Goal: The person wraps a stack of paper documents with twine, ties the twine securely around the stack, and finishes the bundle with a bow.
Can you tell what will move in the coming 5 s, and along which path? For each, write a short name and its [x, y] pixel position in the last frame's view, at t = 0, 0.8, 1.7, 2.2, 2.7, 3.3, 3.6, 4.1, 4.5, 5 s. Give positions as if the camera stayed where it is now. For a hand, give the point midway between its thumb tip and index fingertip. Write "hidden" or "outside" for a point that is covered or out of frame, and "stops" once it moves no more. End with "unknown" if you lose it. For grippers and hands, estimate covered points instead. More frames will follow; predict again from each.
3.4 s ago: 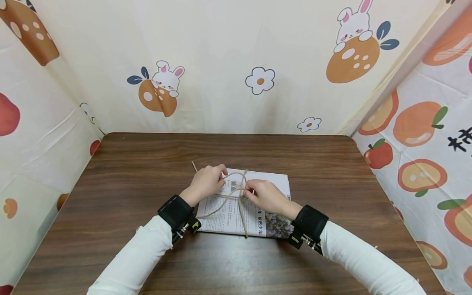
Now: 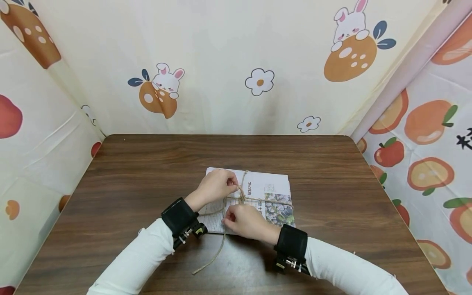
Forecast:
left hand: [237, 189] [229, 192] [226, 207] [233, 209] [233, 199] [232, 199] [238, 201] stops
right hand: [226, 223] [250, 209] [267, 195] [263, 197] [262, 198] [258, 197] [254, 200] [249, 201] stops

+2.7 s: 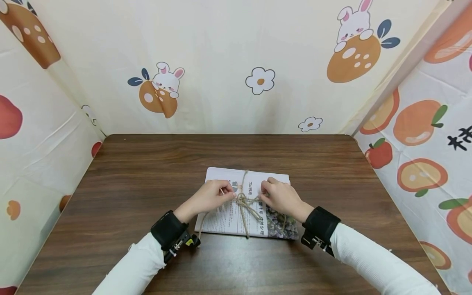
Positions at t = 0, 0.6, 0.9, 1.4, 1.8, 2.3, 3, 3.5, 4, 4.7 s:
left hand: [234, 198] [233, 198] [239, 200] [244, 198] [244, 199] [242, 199] [239, 197] [231, 196] [220, 195] [215, 198]
right hand: [263, 197] [259, 196] [255, 199] [251, 200] [250, 200] [249, 199] [259, 206] [264, 191] [271, 189] [275, 189]

